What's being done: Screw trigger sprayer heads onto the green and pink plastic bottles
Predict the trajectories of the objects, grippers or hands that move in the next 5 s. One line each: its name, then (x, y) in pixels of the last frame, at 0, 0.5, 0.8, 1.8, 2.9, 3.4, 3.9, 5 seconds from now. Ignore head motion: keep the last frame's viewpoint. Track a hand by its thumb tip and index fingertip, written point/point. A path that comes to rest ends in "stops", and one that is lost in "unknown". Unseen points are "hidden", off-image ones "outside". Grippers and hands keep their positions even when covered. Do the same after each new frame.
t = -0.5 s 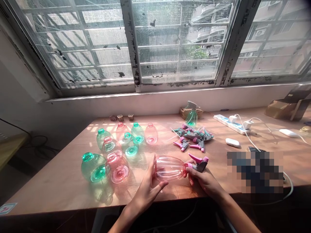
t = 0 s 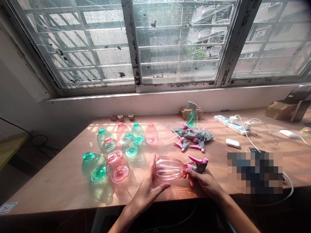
pink plastic bottle with pink and grey trigger sprayer: (174, 170) (174, 170) (174, 170) (174, 170) (175, 171) (173, 175) (173, 175) (209, 118)
left hand: (168, 184)/(155, 154) (169, 184)/(156, 155) (169, 185)/(155, 155) (170, 185)/(156, 155) (165, 180)/(157, 157) (170, 187)/(159, 158) (144, 168)/(152, 157) unknown
right hand: (185, 168)/(184, 174) (185, 168)/(184, 171) (187, 165)/(188, 175) (187, 165)/(189, 175) (188, 164)/(190, 176) (185, 168)/(187, 176) (185, 182)/(184, 173) unknown

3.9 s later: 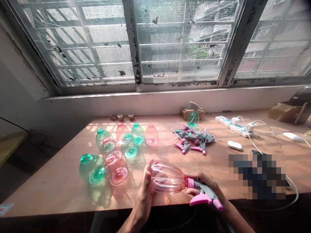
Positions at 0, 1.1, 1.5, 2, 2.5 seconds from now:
pink plastic bottle with pink and grey trigger sprayer: (173, 179) (211, 120) (219, 107) (203, 115) (198, 117)

